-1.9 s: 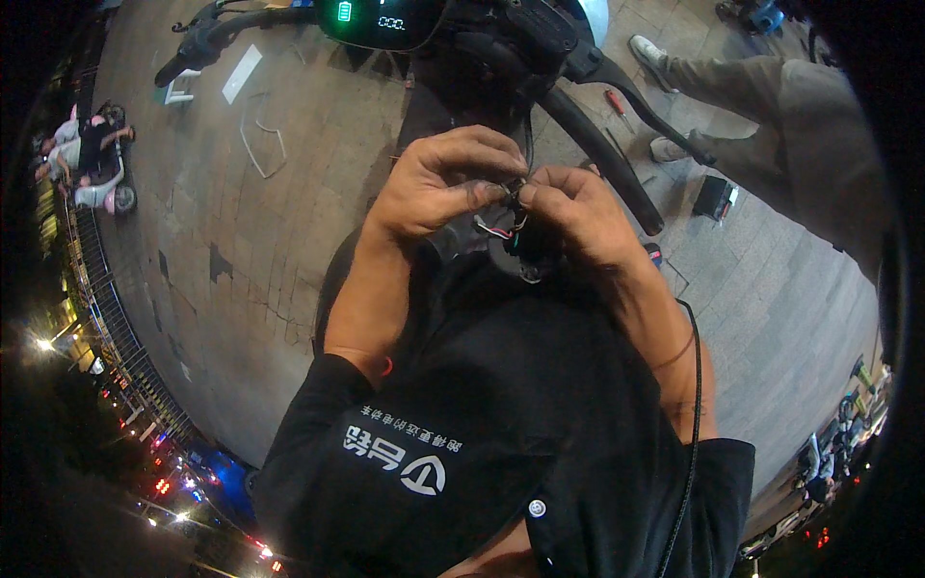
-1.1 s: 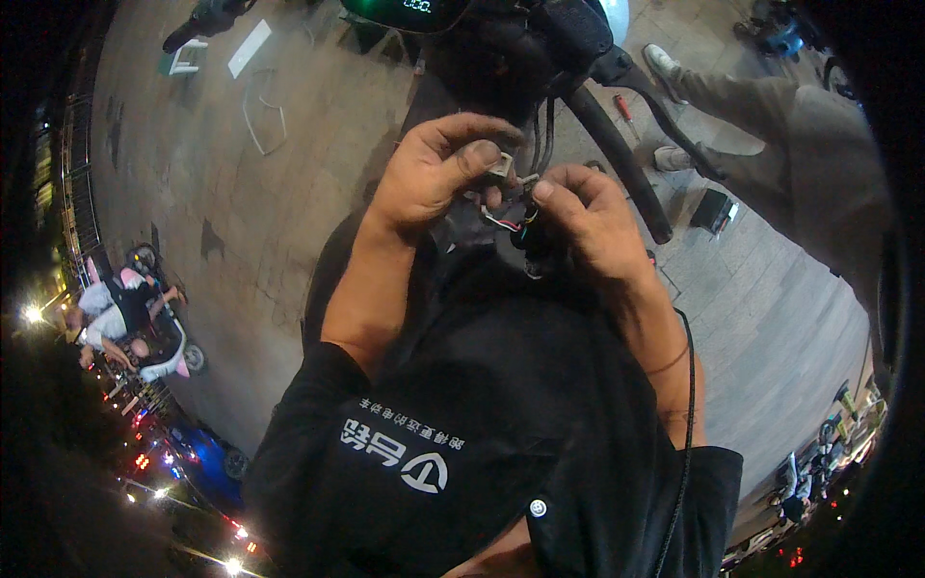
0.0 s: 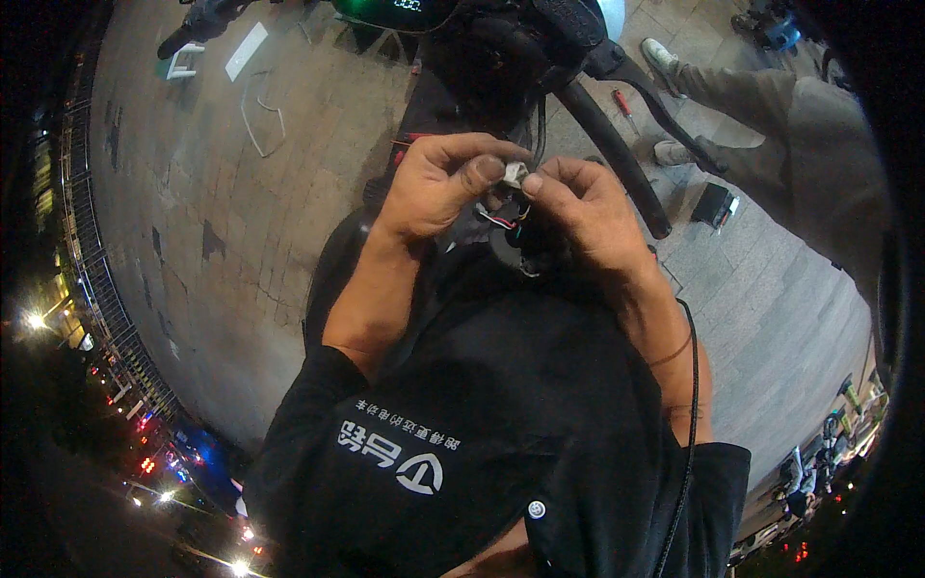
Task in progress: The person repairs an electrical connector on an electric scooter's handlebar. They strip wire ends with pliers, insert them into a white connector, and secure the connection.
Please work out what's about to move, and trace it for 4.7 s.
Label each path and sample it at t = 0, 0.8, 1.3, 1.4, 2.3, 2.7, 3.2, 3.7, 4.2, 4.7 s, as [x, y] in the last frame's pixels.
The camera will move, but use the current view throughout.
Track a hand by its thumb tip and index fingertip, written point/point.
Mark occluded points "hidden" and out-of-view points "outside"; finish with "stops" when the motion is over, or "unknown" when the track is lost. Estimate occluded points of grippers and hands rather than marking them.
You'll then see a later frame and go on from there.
white wire connector: [515, 173] [517, 175] [520, 178] [525, 176] [523, 177] [521, 179] [519, 180] [531, 184] [522, 176] [525, 186]
black throttle grip with switch housing: [523, 246] [525, 248] [526, 250] [530, 248] [536, 250] [535, 251] [537, 253] stops
left hand: [502, 171]/[517, 155] [514, 191]/[531, 158] [516, 196]/[532, 164] [521, 195]/[536, 163] [518, 192]/[527, 161] [510, 183]/[515, 154] [514, 189]/[516, 161] [528, 199]/[526, 165] [514, 188]/[514, 152] [512, 202]/[515, 161]
right hand: [525, 181]/[523, 198] [524, 183]/[524, 201] [529, 186]/[530, 201] [532, 183]/[532, 199] [535, 186]/[532, 203] [536, 190]/[532, 200] [533, 201]/[529, 205] [547, 197]/[543, 208] [550, 204]/[546, 210] [548, 204]/[548, 218]

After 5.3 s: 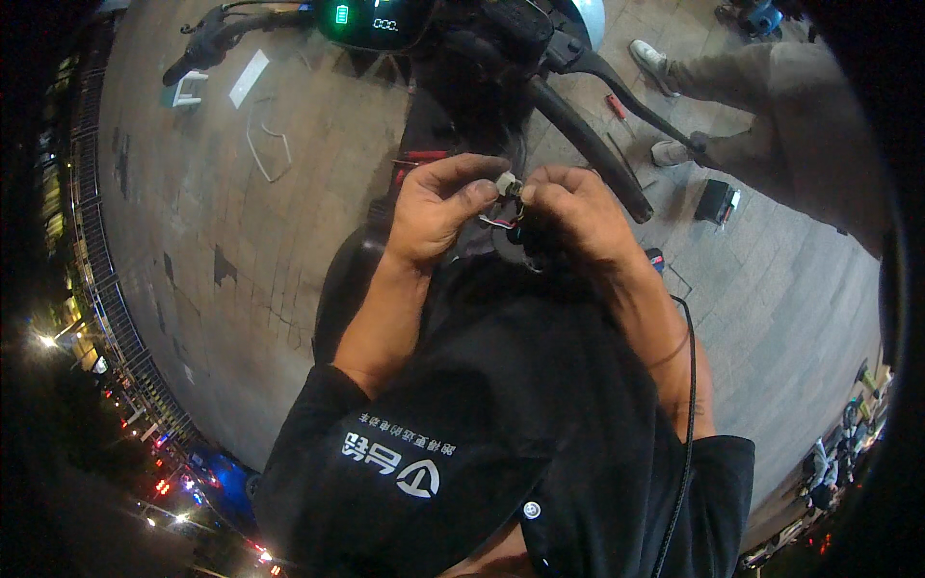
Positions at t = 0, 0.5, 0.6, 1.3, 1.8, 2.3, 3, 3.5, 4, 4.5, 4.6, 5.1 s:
white wire connector: [506, 184] [503, 186] [500, 184] [507, 192] [504, 191] [475, 145] [508, 157] [502, 158] [499, 156] [504, 168] stops
black throttle grip with switch housing: [526, 244] [523, 247] [523, 246] [526, 250] [520, 250] [507, 251] [530, 277] [529, 273] stops
left hand: [492, 189]/[501, 164] [488, 189]/[495, 166] [481, 187]/[490, 163] [496, 197]/[504, 175] [492, 205]/[502, 180] [465, 155]/[479, 128] [489, 162]/[504, 137] [481, 161]/[498, 147] [474, 155]/[495, 142] [476, 166]/[499, 149] [480, 167]/[499, 149] [476, 163]/[502, 138]
right hand: [527, 193]/[523, 207] [526, 196]/[522, 210] [524, 197]/[522, 213] [527, 202]/[526, 213] [522, 204]/[521, 212] [503, 166]/[490, 184] [542, 201]/[530, 174] [540, 210]/[537, 184] [541, 210]/[536, 181] [540, 202]/[536, 183] [539, 201]/[535, 182] [536, 200]/[531, 177]

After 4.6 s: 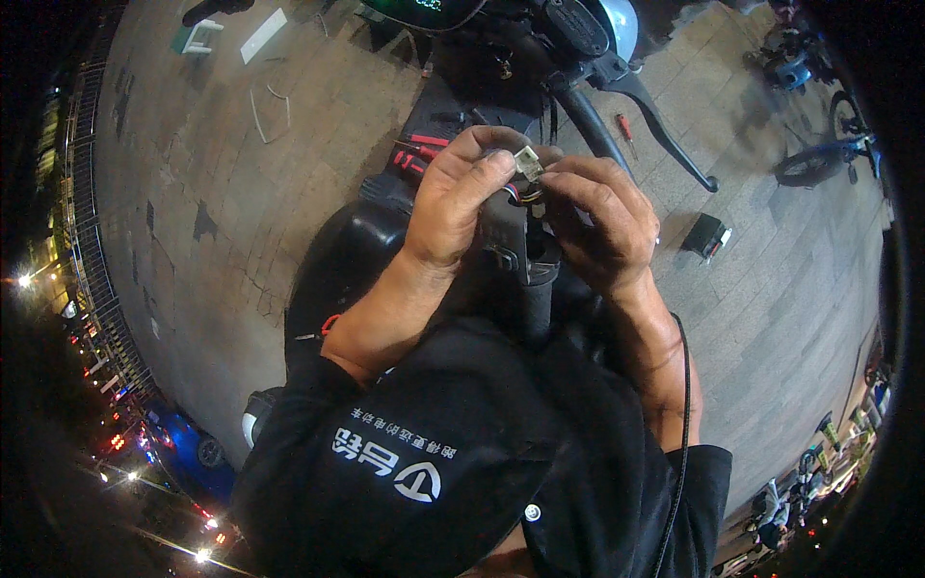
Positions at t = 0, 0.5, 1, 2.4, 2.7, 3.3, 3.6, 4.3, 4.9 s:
white wire connector: [526, 159] [525, 155] [506, 142] [510, 149] [510, 152] [510, 159] [516, 160] [519, 163] [521, 174]
black throttle grip with switch housing: [529, 267] [528, 262] [519, 264] [517, 270] [516, 267] [510, 268] [511, 271] [513, 275] [516, 282]
left hand: [500, 154]/[521, 141] [496, 150]/[525, 131] [475, 137]/[497, 121] [487, 130]/[513, 128] [490, 136]/[513, 133] [493, 146]/[512, 142] [499, 152]/[516, 145] [506, 161]/[519, 148] [501, 175]/[524, 153]
right hand: [552, 197]/[554, 178] [549, 196]/[552, 172] [542, 192]/[541, 175] [543, 193]/[541, 180] [540, 189]/[537, 176] [533, 192]/[532, 177] [536, 202]/[537, 181] [536, 205]/[537, 184] [544, 203]/[547, 192]

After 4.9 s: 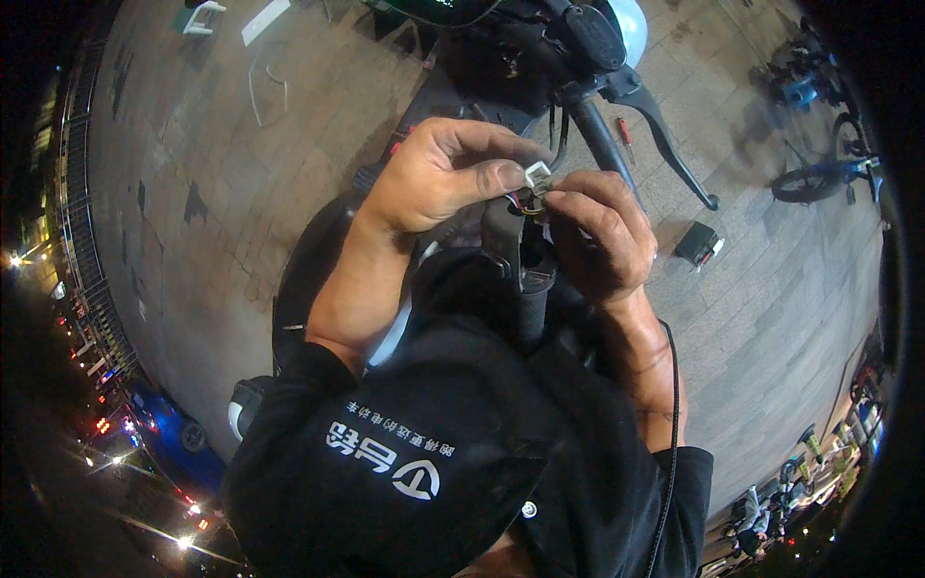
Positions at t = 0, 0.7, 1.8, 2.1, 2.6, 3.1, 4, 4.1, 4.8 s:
white wire connector: [536, 175] [517, 173] [516, 162] [513, 156] [510, 163] [515, 171] [523, 179] stops
left hand: [518, 175]/[538, 154] [494, 169]/[517, 148] [491, 154]/[515, 142] [486, 146]/[509, 139] [484, 155]/[509, 137] [493, 167]/[515, 146] [508, 181]/[526, 155] [509, 184]/[527, 157] [515, 189]/[528, 165]
right hand: [555, 203]/[561, 193] [538, 213]/[545, 192] [538, 218]/[547, 197] [540, 212]/[547, 190] stops

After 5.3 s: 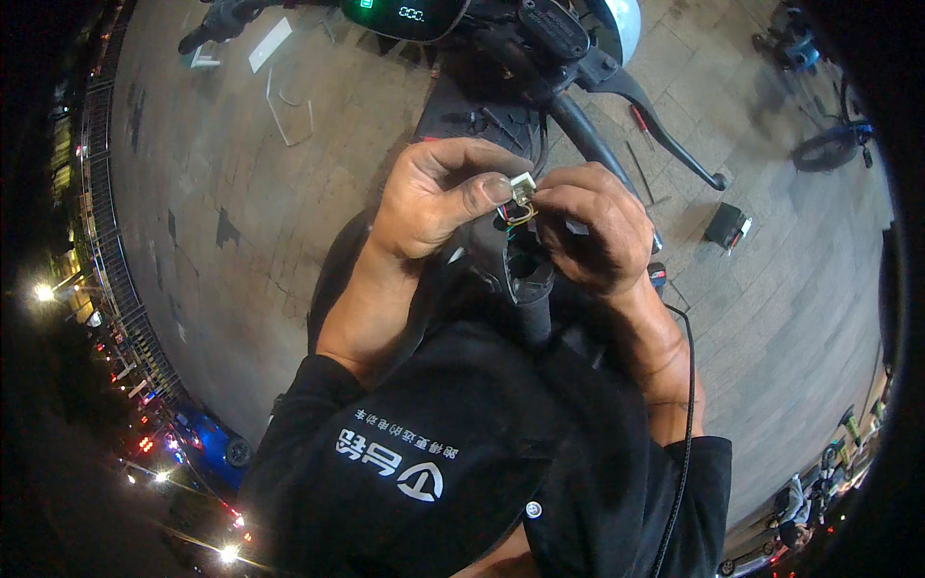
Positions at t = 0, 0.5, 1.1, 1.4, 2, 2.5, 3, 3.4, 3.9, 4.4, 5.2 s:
white wire connector: [522, 185] [546, 174] [544, 171] [550, 164] [567, 159] [589, 154] hidden hidden hidden hidden [566, 171]
black throttle grip with switch housing: [523, 276] [555, 258] [551, 259] [557, 255] [568, 245] [585, 239] [577, 271] [619, 154] [585, 191] [550, 229] [557, 240]
left hand: [505, 189]/[521, 167] [528, 185]/[542, 157] [531, 183]/[542, 152] [535, 177]/[550, 147] [549, 159]/[571, 143] [572, 165]/[588, 143] [563, 150]/[583, 130] [596, 117]/[609, 102] [574, 118]/[590, 107] [523, 153]/[541, 124] [550, 178]/[565, 152]
right hand: [539, 218]/[544, 194] [572, 194]/[572, 177] [571, 199]/[570, 176] [578, 191]/[576, 172] [588, 186]/[588, 168] [624, 187]/[607, 167] [256, 294]/[249, 290] [379, 282]/[376, 273] [374, 279]/[375, 274] [253, 294]/[225, 274] [587, 190]/[600, 171]

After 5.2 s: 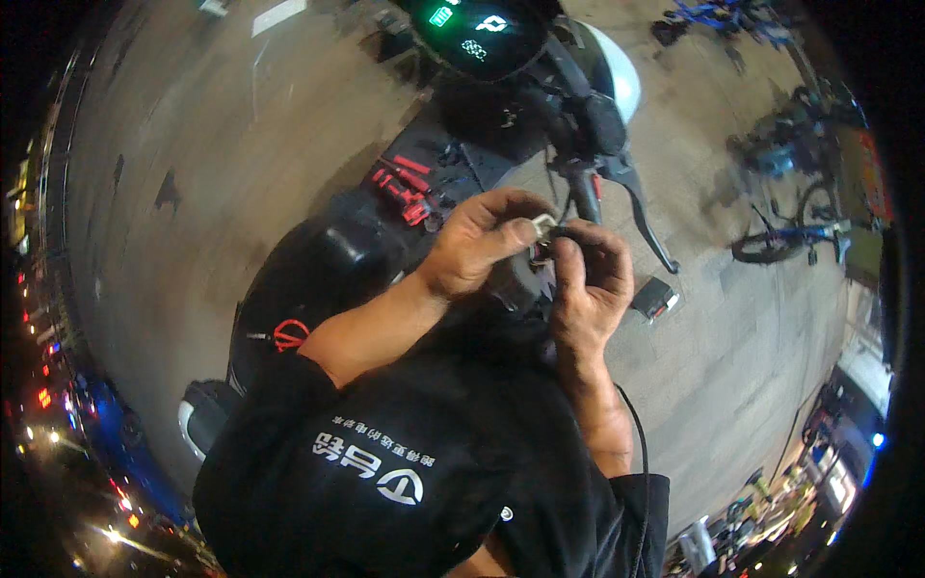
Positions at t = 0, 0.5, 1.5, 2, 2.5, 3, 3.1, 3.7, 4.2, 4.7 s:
right hand: [557, 246]/[573, 232] [554, 250]/[571, 233] [562, 246]/[561, 236] stops

